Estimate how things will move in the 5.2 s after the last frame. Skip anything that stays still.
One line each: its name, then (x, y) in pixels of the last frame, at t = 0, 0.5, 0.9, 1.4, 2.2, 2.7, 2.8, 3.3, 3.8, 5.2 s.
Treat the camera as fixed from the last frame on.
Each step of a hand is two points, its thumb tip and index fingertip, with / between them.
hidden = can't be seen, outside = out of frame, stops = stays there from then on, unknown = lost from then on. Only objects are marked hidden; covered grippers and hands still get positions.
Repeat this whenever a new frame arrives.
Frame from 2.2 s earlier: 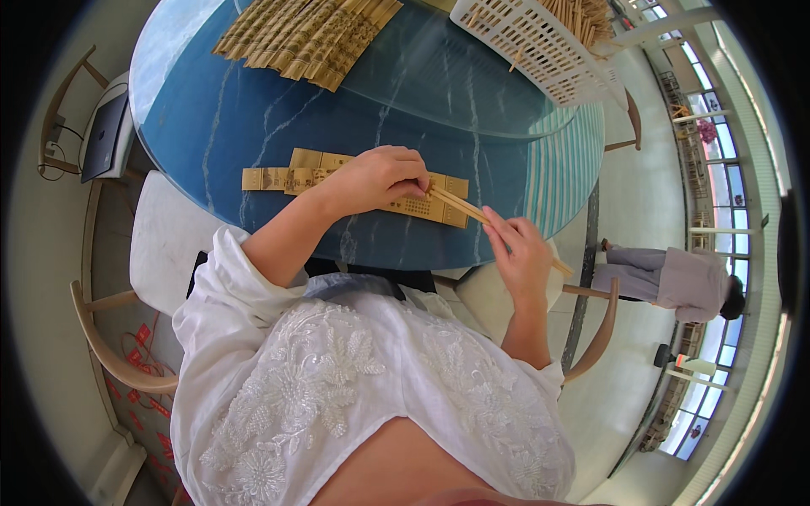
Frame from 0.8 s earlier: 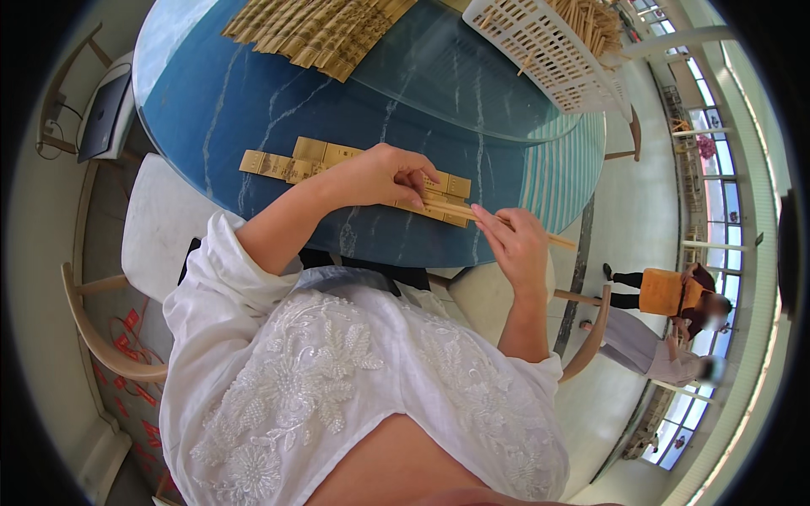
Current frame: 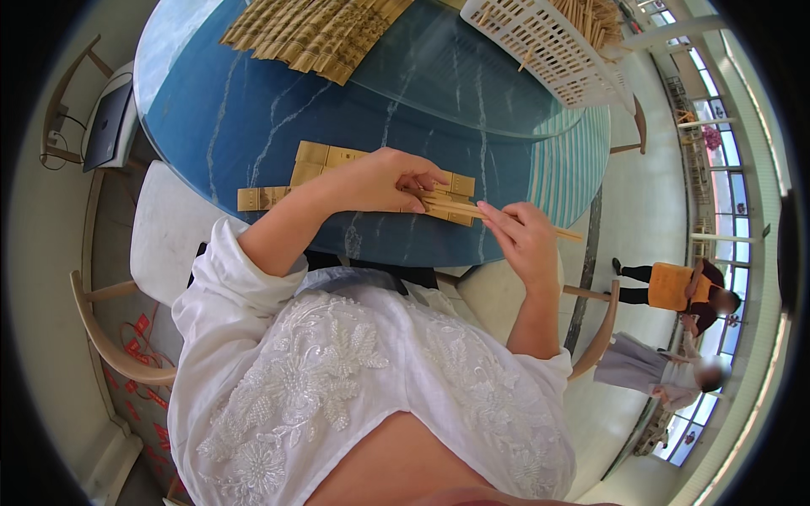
tan printed paper chopstick sleeve: (327, 197) (327, 200) (338, 185) (346, 187) (362, 196) (379, 203) (380, 204) (393, 210) (475, 200) (307, 18)
pair of wooden chopsticks: (499, 214) (507, 220) (507, 220) (506, 213) (501, 194) (461, 188) (462, 188) (461, 193) hidden hidden
left hand: (421, 210)/(445, 183) (425, 217)/(448, 190) (411, 204)/(418, 185) (406, 200)/(408, 198) (411, 203)/(409, 204) (436, 203)/(433, 205) (438, 203)/(434, 205) (452, 206)/(452, 205) (389, 226)/(395, 223) (265, 51)/(281, 53)
right hand: (487, 223)/(481, 205) (487, 227)/(480, 209) (473, 221)/(470, 202) (478, 209)/(485, 179) (578, 205)/(581, 184) (484, 200)/(528, 164) (479, 201)/(527, 165) (467, 207)/(495, 169) (557, 193)/(573, 176) (481, 189)/(481, 175)

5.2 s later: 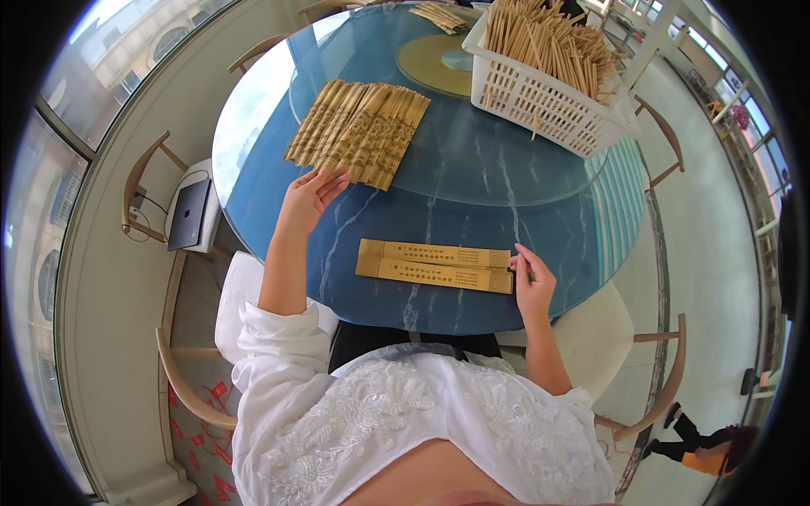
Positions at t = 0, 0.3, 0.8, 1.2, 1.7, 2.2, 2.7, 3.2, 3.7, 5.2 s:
tan printed paper chopstick sleeve: (435, 254) (435, 254) (435, 254) (435, 254) (435, 254) (435, 254) (445, 253) (446, 236) (432, 217) (411, 285)
pair of wooden chopsticks: hidden hidden hidden hidden hidden (597, 60) (522, 264) (517, 289) (511, 284) (500, 307)
left hand: (323, 166)/(336, 166) (333, 172)/(339, 189) (335, 180)/(338, 203) (327, 186)/(320, 212) (323, 189)/(313, 215) (325, 185)/(313, 211) (400, 251)/(400, 237) (395, 243)/(393, 238) (397, 243)/(407, 249) (422, 325)/(433, 322)
right hand: (521, 257)/(519, 245) (522, 259)/(520, 246) (563, 100)/(564, 89) (565, 83)/(577, 89) (575, 85)/(581, 92) (587, 59)/(584, 50) (516, 271)/(519, 257) (503, 282)/(509, 268) (491, 286)/(498, 270) (494, 297)/(492, 290)

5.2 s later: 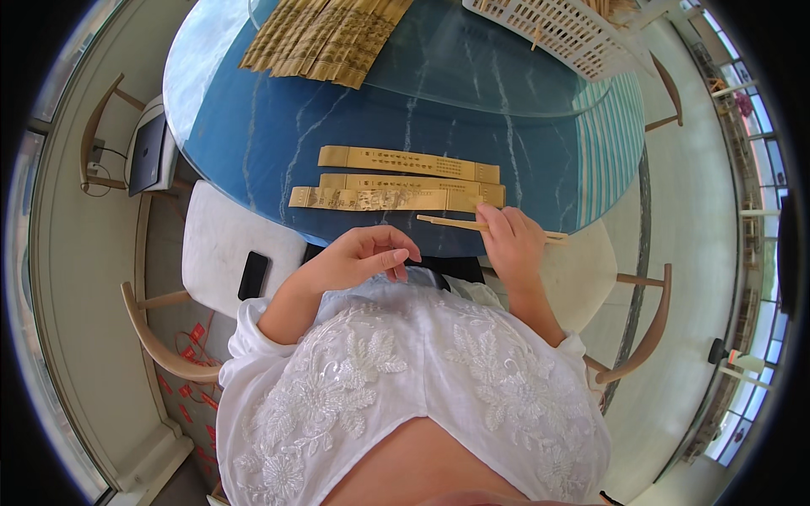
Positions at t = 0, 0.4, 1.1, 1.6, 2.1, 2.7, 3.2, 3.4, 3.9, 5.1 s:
tan printed paper chopstick sleeve: (386, 199) (381, 196) (370, 190) (368, 190) (368, 188) (370, 189) (370, 188) (368, 191) (370, 188) (350, 198)
pair of wooden chopsticks: (491, 228) (500, 221) (518, 231) (523, 225) (533, 224) (534, 223) (534, 224) (533, 222) (531, 220) (500, 201)
left hand: (400, 247)/(412, 243) (436, 221)/(436, 206) (431, 204)/(436, 193) (440, 194)/(444, 187) (441, 193)/(446, 189) (443, 195)/(445, 190) (444, 194)/(443, 190) (444, 193)/(443, 189) (449, 199)/(448, 193) (406, 204)/(402, 200)
right hand: (483, 216)/(483, 207) (480, 214)/(482, 203) (495, 225)/(492, 196) (495, 222)/(499, 209) (503, 219)/(500, 202) (504, 219)/(500, 201) (504, 219)/(499, 203) (503, 219)/(499, 203) (498, 218)/(492, 200) (577, 209)/(577, 192)

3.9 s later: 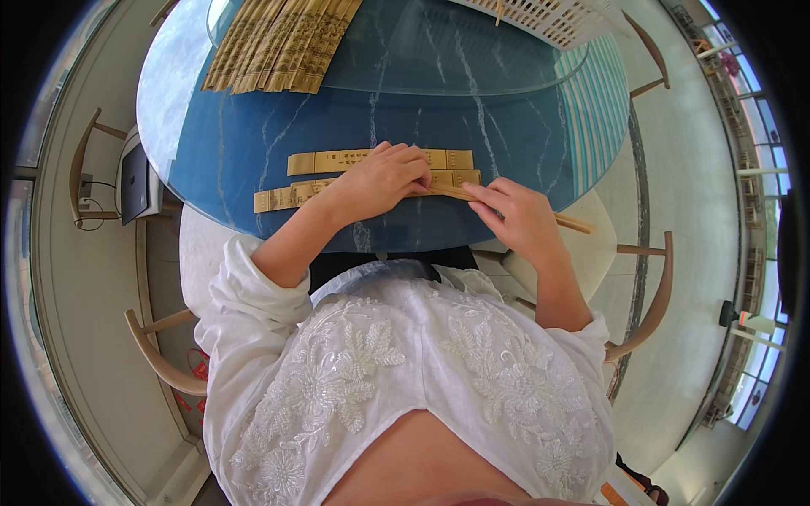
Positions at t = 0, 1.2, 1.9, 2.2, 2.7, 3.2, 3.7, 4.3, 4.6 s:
tan printed paper chopstick sleeve: (342, 191) (323, 204) (343, 221) (358, 218) (369, 220) (379, 225) (400, 217) (337, 153) (365, 184)
pair of wooden chopsticks: (511, 204) (478, 187) (496, 183) (439, 192) (437, 194) hidden hidden hidden hidden
left hand: (423, 191)/(422, 186) (378, 203)/(374, 199) (393, 215)/(391, 209) (406, 212)/(403, 204) (419, 211)/(415, 205) (431, 212)/(428, 205) (416, 227)/(417, 222) (335, 154)/(346, 142) (283, 164)/(300, 164)
right hand: (476, 205)/(468, 187) (559, 187)/(558, 169) (570, 177)/(579, 157) (493, 192)/(502, 163) (460, 201)/(468, 171) (448, 213)/(458, 187) (472, 185)/(481, 167) (412, 215)/(406, 191) (460, 181)/(455, 179)

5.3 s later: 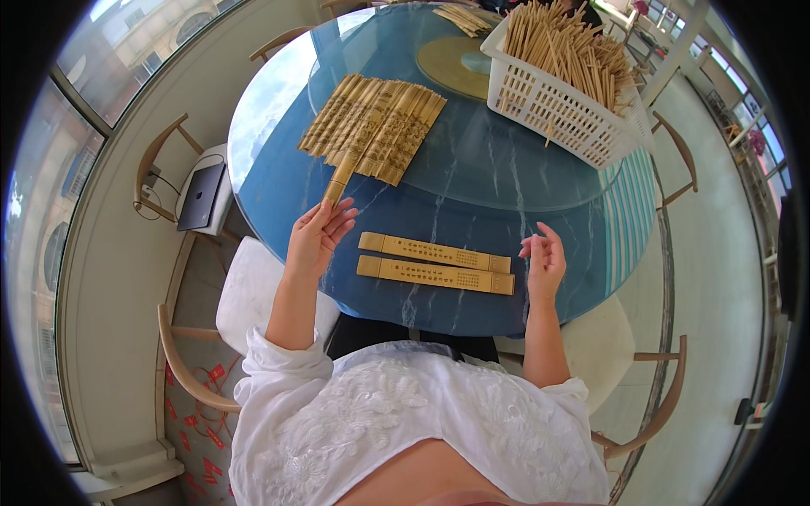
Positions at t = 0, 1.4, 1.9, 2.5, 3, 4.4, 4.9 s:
tan printed paper chopstick sleeve: (358, 147) (355, 124) (354, 122) (421, 228) (476, 226) (354, 119) (354, 119)
left hand: (323, 200)/(340, 198) (325, 161)/(329, 175) (331, 158)/(326, 157) (422, 250)/(413, 235) (411, 258)/(416, 255) (346, 155)/(336, 143) (344, 155)/(337, 142)
right hand: (535, 238)/(537, 224) (516, 244)/(514, 235) (515, 244)/(513, 235) (413, 245)/(421, 200) (467, 219)/(463, 212) (565, 85)/(582, 98) (574, 91)/(584, 99)

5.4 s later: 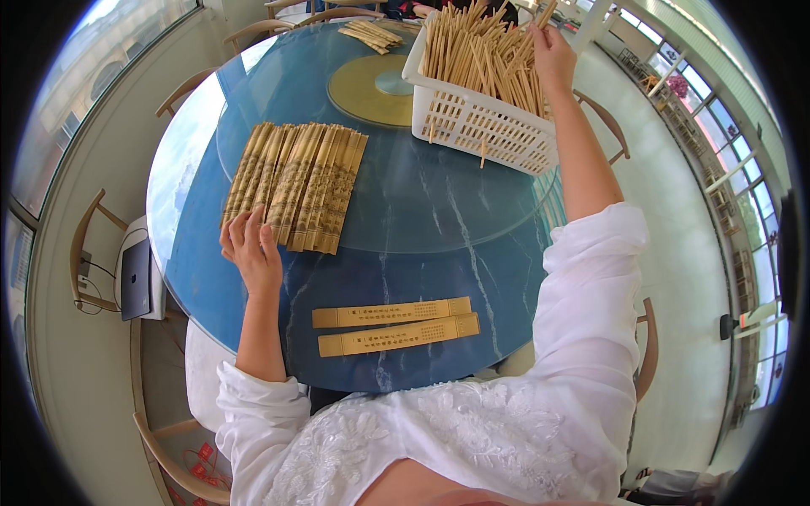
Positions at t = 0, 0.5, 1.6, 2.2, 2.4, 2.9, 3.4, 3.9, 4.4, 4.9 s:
tan printed paper chopstick sleeve: (400, 336) (400, 336) (400, 336) (403, 334) (400, 332) (401, 332) (383, 337) (397, 344) (414, 331) (416, 331)
pair of wooden chopsticks: (533, 35) (435, 264) (517, 307) (502, 315) (503, 316) (497, 310) (488, 312) (472, 307) (509, 281) (517, 280)
left hand: (265, 223)/(260, 208) (368, 254)/(369, 218) (396, 321)/(399, 308) (399, 351)/(402, 333) (399, 348)/(401, 329) (401, 345)/(405, 333) (388, 341)/(387, 337) (383, 344)/(380, 342) (352, 347)/(349, 334) (328, 347)/(335, 331)
right hand: (530, 31)/(532, 28) (432, 269)/(424, 257) (510, 315)/(513, 295) (501, 321)/(499, 303) (499, 321)/(497, 303) (499, 320)/(496, 303) (490, 326)/(489, 303) (470, 343)/(461, 326) (492, 314)/(495, 316) (502, 310)/(505, 314)

